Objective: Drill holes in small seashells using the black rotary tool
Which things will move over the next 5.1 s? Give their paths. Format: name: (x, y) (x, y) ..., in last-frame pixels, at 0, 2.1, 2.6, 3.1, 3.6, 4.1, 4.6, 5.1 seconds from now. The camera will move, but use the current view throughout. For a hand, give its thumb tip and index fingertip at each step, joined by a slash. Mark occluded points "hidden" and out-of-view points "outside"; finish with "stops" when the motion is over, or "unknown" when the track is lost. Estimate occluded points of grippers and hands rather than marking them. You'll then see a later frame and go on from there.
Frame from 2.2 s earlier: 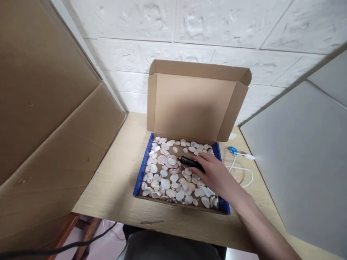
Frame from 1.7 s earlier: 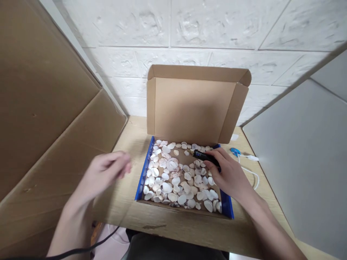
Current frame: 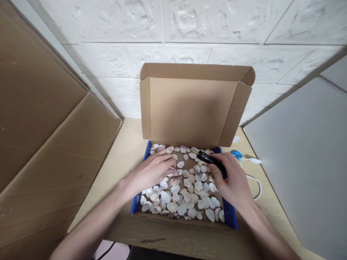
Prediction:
black rotary tool with white cord: (211, 161) hidden hidden (232, 157) (203, 166) (199, 162) stops
large pinkish-white seashell: (172, 172) hidden hidden hidden (173, 157) stops

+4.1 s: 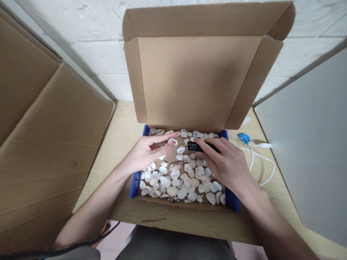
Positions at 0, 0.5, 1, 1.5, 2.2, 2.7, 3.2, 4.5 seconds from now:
black rotary tool with white cord: (202, 147) (202, 147) (202, 150) (199, 152) (196, 155) (196, 153) (205, 147) (210, 146)
large pinkish-white seashell: (172, 143) (173, 144) (171, 144) (170, 144) (176, 150) (176, 148) (172, 142) (173, 145)
left hand: (172, 148)/(178, 132) (173, 151)/(178, 134) (173, 151)/(178, 137) (175, 149)/(179, 139) (178, 159)/(183, 141) (178, 159)/(183, 143) (173, 145)/(179, 134) (174, 154)/(180, 138)
right hand: (200, 152)/(195, 139) (200, 151)/(194, 140) (197, 153)/(194, 142) (196, 156)/(193, 142) (190, 161)/(190, 145) (192, 157)/(192, 145) (202, 150)/(201, 138) (208, 148)/(201, 137)

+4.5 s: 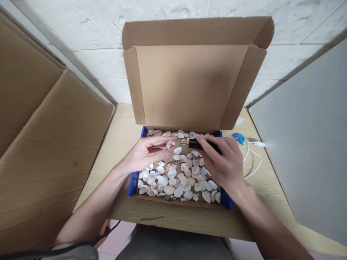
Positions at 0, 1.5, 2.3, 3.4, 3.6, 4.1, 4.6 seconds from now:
black rotary tool with white cord: (204, 145) (202, 146) (202, 146) (193, 150) (193, 150) (199, 148) (199, 148)
large pinkish-white seashell: (170, 145) (170, 146) (170, 147) (173, 150) (174, 150) (166, 138) (169, 144)
left hand: (170, 154)/(176, 138) (172, 157)/(173, 143) (172, 157)/(174, 143) (174, 161)/(178, 144) (174, 160)/(178, 145) (168, 145)/(173, 131) (169, 146)/(176, 135)
right hand: (203, 148)/(196, 137) (197, 151)/(194, 139) (201, 149)/(197, 140) (189, 156)/(188, 143) (189, 156)/(189, 143) (194, 151)/(193, 140) (196, 151)/(191, 139)

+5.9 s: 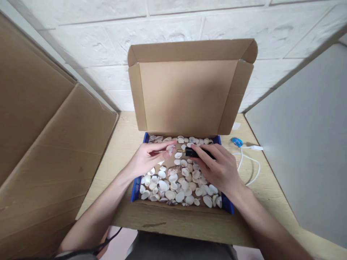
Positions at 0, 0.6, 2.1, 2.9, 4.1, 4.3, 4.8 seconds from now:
black rotary tool with white cord: (199, 153) (197, 154) (191, 158) (197, 152) (200, 152) stops
large pinkish-white seashell: (170, 149) (170, 147) (174, 155) (169, 147) (167, 143) (168, 145) (170, 147)
left hand: (172, 153)/(176, 140) (167, 150)/(175, 136) (177, 164)/(180, 148) (171, 153)/(176, 139) (169, 149)/(170, 136) (171, 150)/(172, 138) (172, 152)/(175, 140)
right hand: (194, 157)/(192, 147) (192, 157)/(192, 147) (189, 163)/(187, 148) (194, 155)/(192, 142) (197, 154)/(196, 144) stops

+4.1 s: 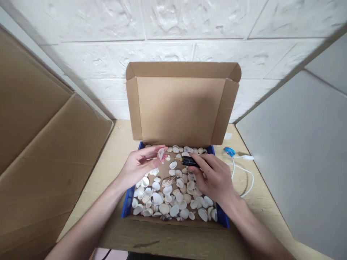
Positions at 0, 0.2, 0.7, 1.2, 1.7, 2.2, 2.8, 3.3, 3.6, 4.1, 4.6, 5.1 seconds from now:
large pinkish-white seashell: (162, 154) (163, 156) (164, 158) (164, 157) (164, 158) (164, 158) (165, 158) stops
left hand: (163, 160)/(165, 147) (165, 161)/(167, 148) (167, 163)/(170, 150) (166, 163)/(170, 150) (165, 164)/(170, 150) (165, 164)/(170, 151) (166, 164)/(171, 151) (167, 167)/(171, 154) stops

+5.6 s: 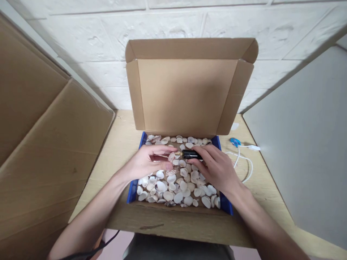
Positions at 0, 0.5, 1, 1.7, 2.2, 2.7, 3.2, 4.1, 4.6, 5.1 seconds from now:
black rotary tool with white cord: (195, 155) (191, 159) (194, 153) (201, 149) (201, 148) (202, 147) (203, 148) (196, 154) stops
large pinkish-white seashell: (172, 157) (173, 159) (169, 149) (165, 146) (168, 143) (168, 143) (168, 143) hidden hidden hidden
brown speckled seashell: (172, 171) (172, 171) (172, 171) (172, 171) (172, 171) (173, 172) (172, 160) (164, 145) (166, 148) (167, 150)
left hand: (174, 168)/(177, 150) (175, 169)/(178, 151) (172, 158)/(175, 143) (168, 150)/(173, 141) (171, 162)/(177, 157) (177, 178)/(174, 170) (174, 163)/(176, 159) (165, 146)/(171, 139) (170, 151)/(174, 142) (170, 152)/(174, 145)
right hand: (189, 160)/(192, 149) (186, 168)/(187, 152) (189, 159)/(190, 145) (197, 151)/(197, 142) (198, 150)/(199, 141) (199, 149)/(200, 141) (198, 149)/(200, 142) (193, 156)/(194, 148) (193, 157)/(190, 147) (195, 157)/(188, 147)

